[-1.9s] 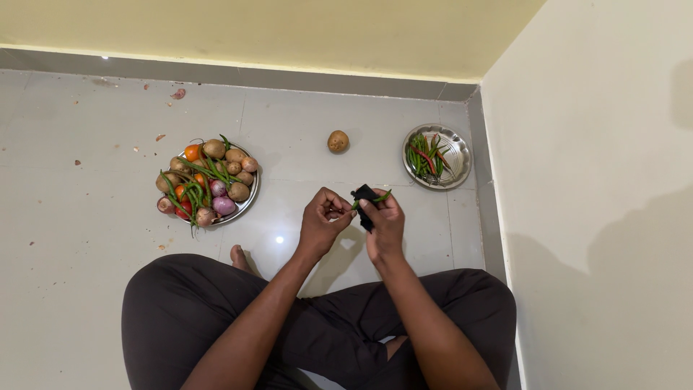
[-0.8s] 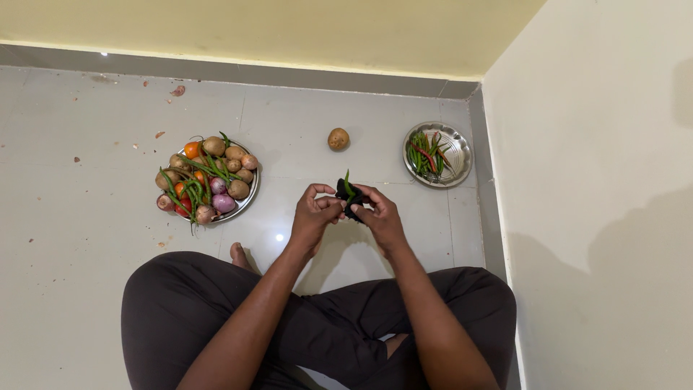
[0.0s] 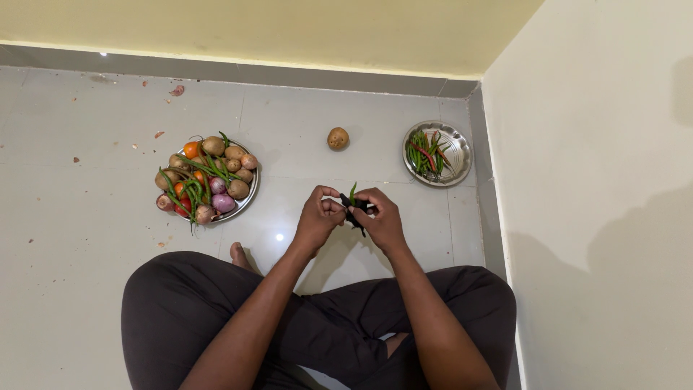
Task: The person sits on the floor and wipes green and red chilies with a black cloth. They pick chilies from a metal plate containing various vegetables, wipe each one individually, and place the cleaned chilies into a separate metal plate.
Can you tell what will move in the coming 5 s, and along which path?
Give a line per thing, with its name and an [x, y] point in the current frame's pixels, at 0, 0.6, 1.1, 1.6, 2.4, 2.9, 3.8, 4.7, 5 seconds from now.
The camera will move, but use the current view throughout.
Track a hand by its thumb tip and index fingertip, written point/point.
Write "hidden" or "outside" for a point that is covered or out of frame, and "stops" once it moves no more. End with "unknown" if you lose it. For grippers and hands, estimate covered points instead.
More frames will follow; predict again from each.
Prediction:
black cloth: [355, 210] [355, 205] [364, 201] [368, 201] [358, 207] [381, 194] [358, 206] [366, 199] [357, 203]
right hand: [352, 209]/[353, 199] [356, 202]/[359, 193] [367, 197]/[370, 188] [370, 195]/[372, 189] [357, 202]/[361, 197] [386, 187]/[386, 181] [356, 201]/[361, 194] [370, 194]/[372, 187] [359, 202]/[361, 192]

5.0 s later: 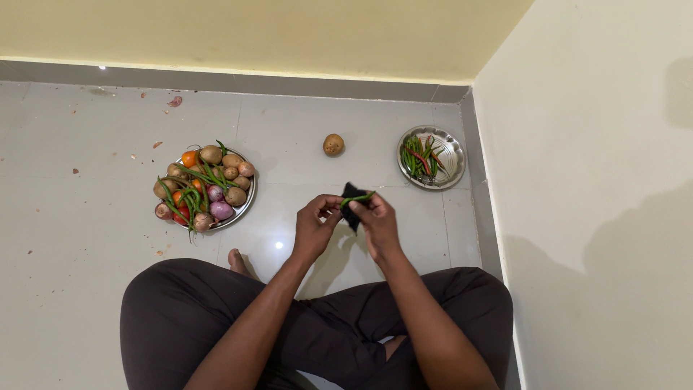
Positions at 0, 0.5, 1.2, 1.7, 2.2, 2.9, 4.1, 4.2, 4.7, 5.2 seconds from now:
black cloth: [352, 206] [367, 203] [354, 209] [354, 211] [352, 207] [366, 192] [351, 203] [339, 212] [345, 207] [337, 208]
curved green chili: [355, 198] [351, 201] [343, 192] [352, 197] [363, 196] [344, 203] hidden hidden hidden hidden
left hand: [340, 211]/[341, 202] [340, 210]/[340, 204] [340, 213]/[344, 209] [341, 219]/[336, 208] [342, 216]/[338, 203] [334, 216]/[332, 209] [336, 205]/[335, 199] [335, 212]/[332, 206] [335, 212]/[320, 189] [330, 216]/[328, 202]
right hand: [354, 204]/[355, 195] [368, 197]/[371, 191] [346, 208]/[348, 199] [346, 211]/[349, 205] [350, 203]/[351, 195] [365, 189]/[368, 183] [352, 201]/[351, 195] [345, 209]/[345, 203] [351, 205]/[359, 183] [340, 219]/[340, 195]

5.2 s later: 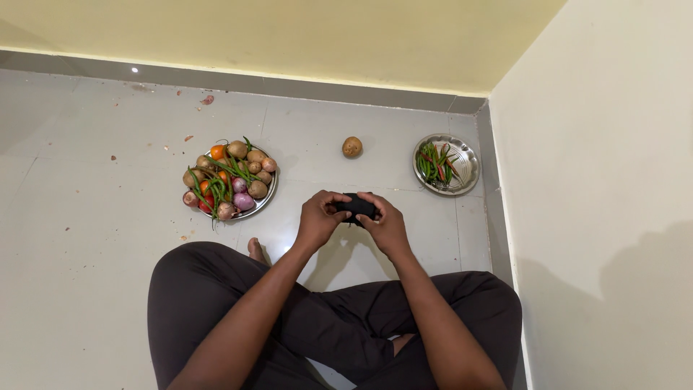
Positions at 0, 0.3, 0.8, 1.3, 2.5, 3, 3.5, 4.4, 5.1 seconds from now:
dark green chili: hidden hidden hidden hidden hidden [226, 153] [335, 201] [333, 203] [323, 199]
left hand: [348, 214]/[347, 201] [345, 210]/[344, 205] [240, 153]/[236, 152] [255, 167]/[234, 155] [229, 153]/[228, 151] [230, 167]/[222, 151] [345, 219]/[342, 198] [353, 215]/[348, 217] [347, 208]/[337, 211]
right hand: [357, 218]/[359, 195] [361, 212]/[364, 205] [374, 200]/[374, 196] [361, 204]/[360, 203] [361, 203]/[360, 203] [365, 207]/[363, 206] [357, 209]/[356, 205] [361, 205]/[359, 198] [365, 203]/[355, 195]

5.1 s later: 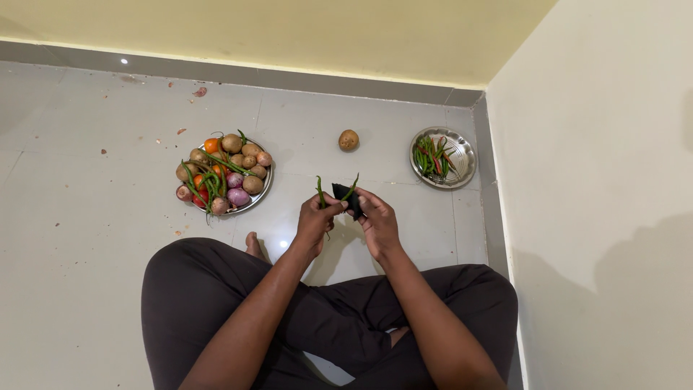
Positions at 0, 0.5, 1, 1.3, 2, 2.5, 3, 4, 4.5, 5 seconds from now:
black cloth: [348, 199] [351, 201] [352, 211] [377, 195] [350, 202] [355, 204] [388, 185] [390, 185] [351, 205] [356, 204]
slender green chili: [351, 188] [351, 187] [360, 193] [362, 202] [360, 187] [368, 191] stops
right hand: [363, 198]/[353, 190] [360, 201]/[358, 191] [350, 204]/[349, 198] [379, 187]/[380, 181] [356, 200]/[352, 189] [358, 202]/[358, 191] [402, 182]/[398, 174] [404, 182]/[399, 172] [351, 206]/[351, 191] [354, 202]/[354, 191]

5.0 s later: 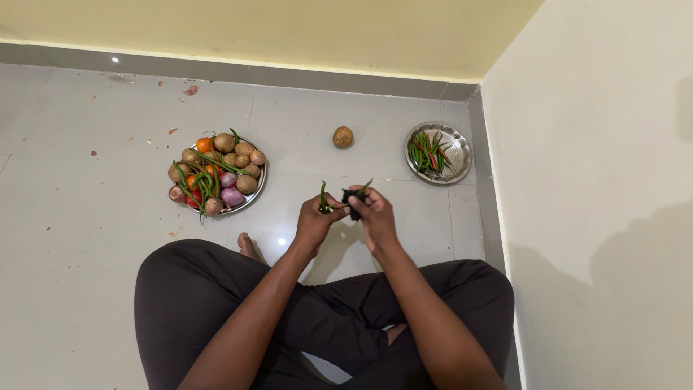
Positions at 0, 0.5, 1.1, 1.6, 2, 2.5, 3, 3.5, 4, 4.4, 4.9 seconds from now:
black cloth: [354, 202] [350, 203] [355, 200] [394, 177] [346, 199] [368, 192] [382, 182] [397, 179] [359, 215] [347, 218] [357, 203]
slender green chili: [363, 190] [363, 185] [367, 188] [356, 186] [356, 188] [357, 199] [392, 166] hidden hidden hidden hidden
dark green chili: [323, 198] [322, 198] [324, 195] [316, 194] [316, 193] [322, 199] [375, 162] [391, 149] [294, 181] [308, 184] [323, 181]
light green chili: hidden hidden hidden hidden hidden hidden hidden hidden [312, 207] [326, 204] [365, 169]
left hand: [348, 211]/[338, 211] [346, 205]/[342, 210] [347, 203]/[341, 210] [343, 202]/[335, 207] [342, 203]/[334, 207] [348, 212]/[338, 213] [377, 170]/[382, 173] [401, 158]/[406, 161] [310, 190]/[316, 186] [322, 192]/[330, 187] [338, 196]/[344, 197]
right hand: [352, 199]/[351, 189] [351, 199]/[349, 189] [356, 195]/[353, 185] [405, 175]/[400, 164] [346, 202]/[345, 187] [370, 185]/[369, 177] [380, 175]/[380, 169] [399, 170]/[398, 163] [353, 203]/[350, 205] [330, 218]/[336, 216] [359, 183]/[346, 182]

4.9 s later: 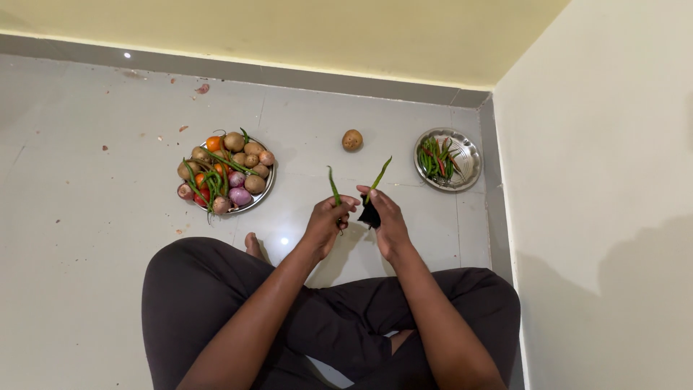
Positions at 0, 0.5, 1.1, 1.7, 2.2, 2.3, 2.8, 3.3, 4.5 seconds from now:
black cloth: [369, 212] [375, 208] [366, 210] [365, 206] [356, 203] stops
light green chili: [378, 179] [355, 178] [360, 182] [364, 184] [362, 186] [362, 186] [372, 190] stops
right hand: [373, 192]/[358, 191] [379, 206]/[379, 186] [383, 202]/[366, 189] [373, 199]/[366, 190] [376, 206]/[355, 191] [369, 206]/[356, 190] [365, 202]/[365, 190] [362, 205]/[362, 191] [361, 205]/[360, 194]

